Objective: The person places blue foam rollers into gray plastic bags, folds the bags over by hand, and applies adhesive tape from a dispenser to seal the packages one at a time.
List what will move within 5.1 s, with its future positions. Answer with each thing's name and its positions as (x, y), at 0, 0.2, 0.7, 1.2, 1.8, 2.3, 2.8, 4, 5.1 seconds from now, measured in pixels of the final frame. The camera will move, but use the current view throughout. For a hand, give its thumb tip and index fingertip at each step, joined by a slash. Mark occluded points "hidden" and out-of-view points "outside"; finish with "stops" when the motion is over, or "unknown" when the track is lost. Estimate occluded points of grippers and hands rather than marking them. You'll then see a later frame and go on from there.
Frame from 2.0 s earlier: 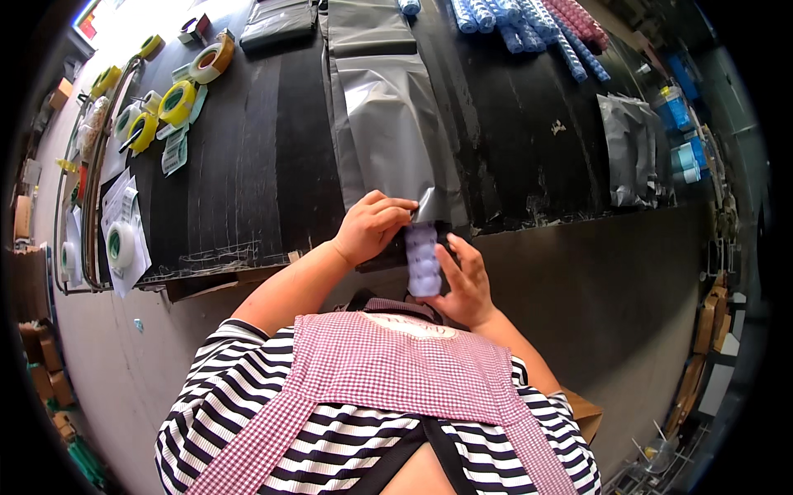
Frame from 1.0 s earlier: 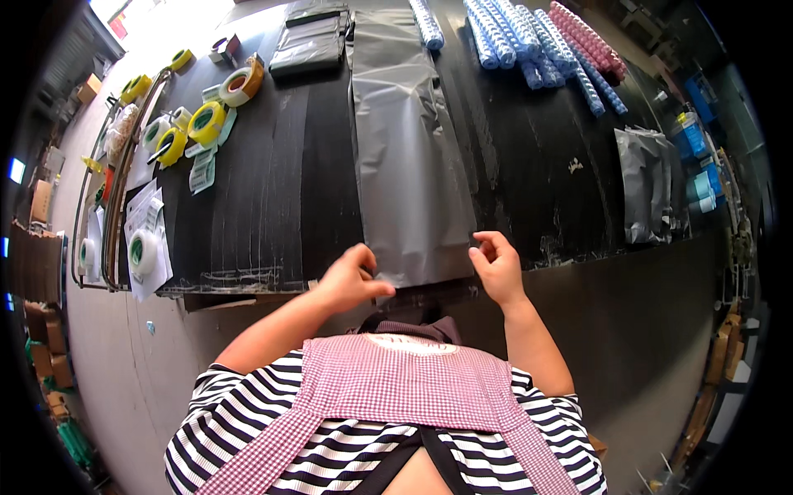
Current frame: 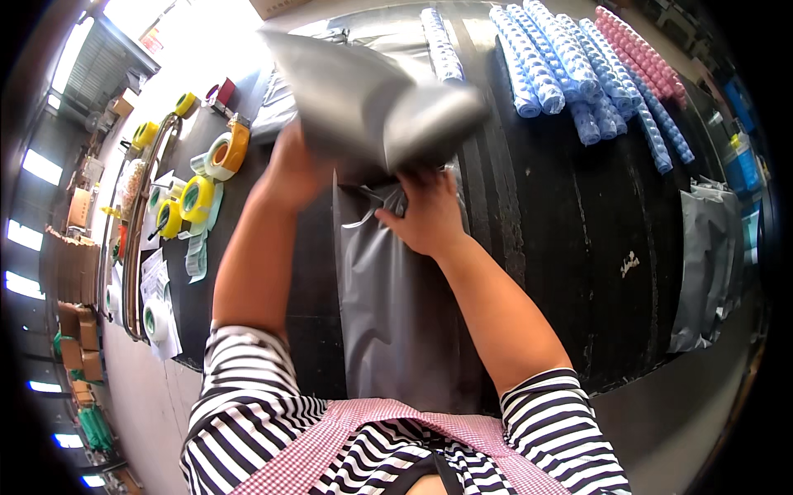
gray plastic bag: (387, 186) (368, 258) (427, 266) (402, 273) (398, 291) (379, 318) (391, 307) (404, 329) (404, 321)
left hand: (359, 143)/(358, 120) (355, 289)/(363, 273) (363, 195)/(352, 201) (348, 175)/(344, 166) (320, 315)/(326, 279) (413, 426)/(418, 419) (443, 411)/(471, 393) (418, 451)/(426, 446) (273, 440)/(275, 434)
right hand: (388, 210)/(404, 169) (409, 229)/(411, 198) (513, 202)/(487, 192) (453, 237)/(444, 230) (435, 201)/(430, 177) (429, 289)/(435, 244) (437, 292)/(441, 242) (474, 430)/(482, 414) (480, 415)/(479, 406)

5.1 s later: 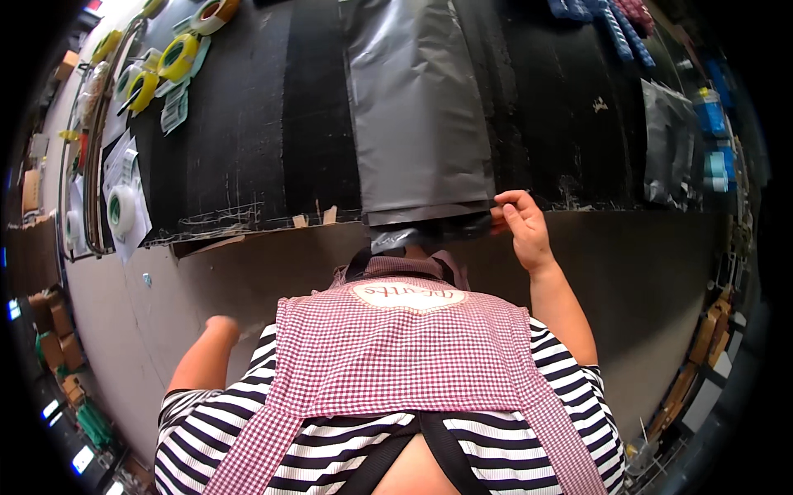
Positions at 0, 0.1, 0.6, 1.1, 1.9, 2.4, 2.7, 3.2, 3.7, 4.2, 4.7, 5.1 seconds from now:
gray plastic bag: (418, 111) (422, 115) (415, 105) (417, 107) (418, 98) (417, 102) (418, 97) (474, 87) (644, 143) (642, 119) stops
left hand: (258, 321)/(259, 315) (258, 300)/(260, 294) (370, 235)/(379, 223) (361, 226)/(382, 205) (386, 197)/(383, 199) (382, 191)/(374, 179) (399, 192)/(409, 173) (367, 191)/(374, 175) (391, 201)/(394, 168) (420, 200)/(414, 161) (180, 191)/(174, 185) (156, 205)/(145, 201)
right hand: (498, 209)/(496, 200) (500, 207)/(492, 184) (487, 199)/(484, 201) (491, 197)/(488, 200) (481, 178)/(487, 195) (466, 177)/(481, 192) (469, 166)/(487, 147) (499, 139)/(485, 106) (643, 182)/(658, 155) (590, 105)/(602, 84) (422, 158)/(425, 140) (227, 180)/(212, 171)

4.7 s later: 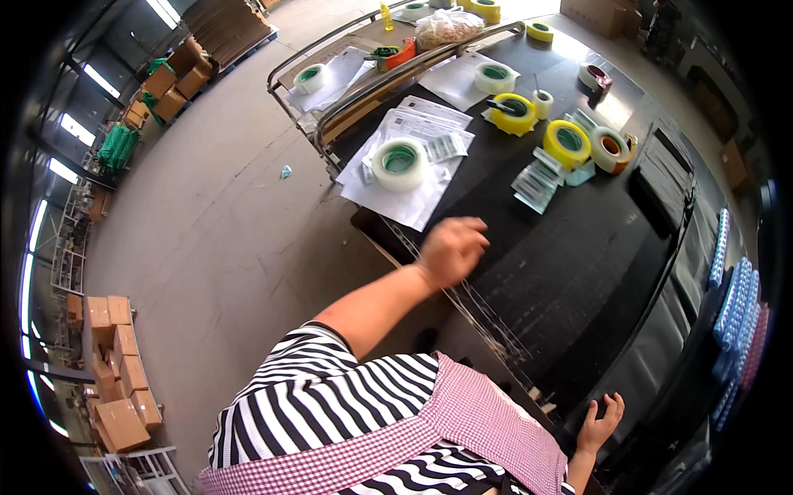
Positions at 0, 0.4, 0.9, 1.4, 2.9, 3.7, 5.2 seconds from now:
blue foam roller: (719, 247) (719, 247) (719, 247) (719, 247) (719, 247) (719, 247) (651, 441)
clear tape roll: (399, 162) (402, 165) (398, 166) (389, 167) (404, 181) stops
strip of barcode labels: (444, 147) (444, 147) (436, 166) (426, 188) (451, 182) stops
left hand: (482, 255)/(486, 245) (418, 198)/(411, 180) (411, 205)/(410, 187) (394, 204)/(395, 187) (553, 356)/(569, 339) (611, 411)/(628, 388) (613, 403)/(632, 385)
right hand: (596, 407)/(607, 400) (527, 308)/(528, 289) (442, 167)/(453, 157) (435, 190)/(447, 176) unknown

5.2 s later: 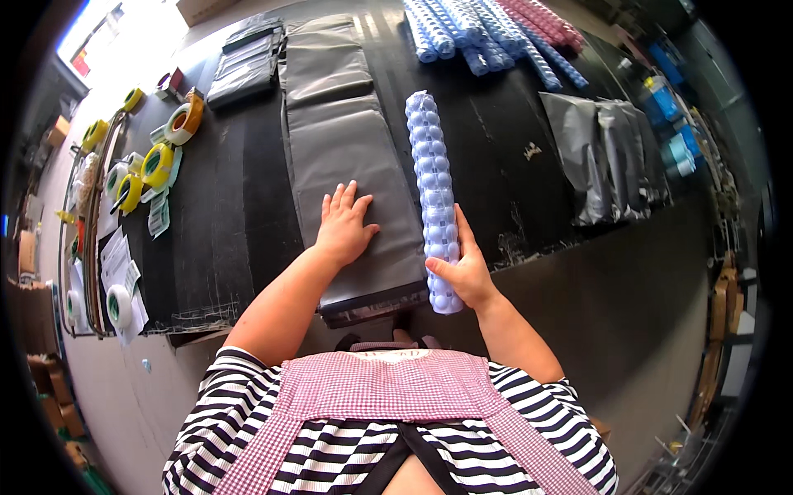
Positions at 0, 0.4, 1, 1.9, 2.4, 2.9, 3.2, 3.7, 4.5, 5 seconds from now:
blue foam roller: (434, 198) (448, 248) (445, 268) (442, 293) (415, 339) (398, 343) (374, 331) (363, 311) hidden hidden
gray plastic bag: (344, 148) (344, 148) (344, 148) (344, 148) (355, 171) (356, 168) (346, 167) (348, 165) (342, 159) (355, 181)
left hand: (375, 226)/(368, 196) (359, 293)/(364, 271) (354, 289)/(360, 272) (360, 301)/(362, 287) (362, 294)/(364, 285) (352, 277)/(353, 270) (361, 273)/(360, 271) (355, 276)/(358, 276) (353, 281)/(353, 278) (292, 101)/(287, 109)
right hand: (429, 261)/(454, 206) (430, 316)/(476, 247) unknown

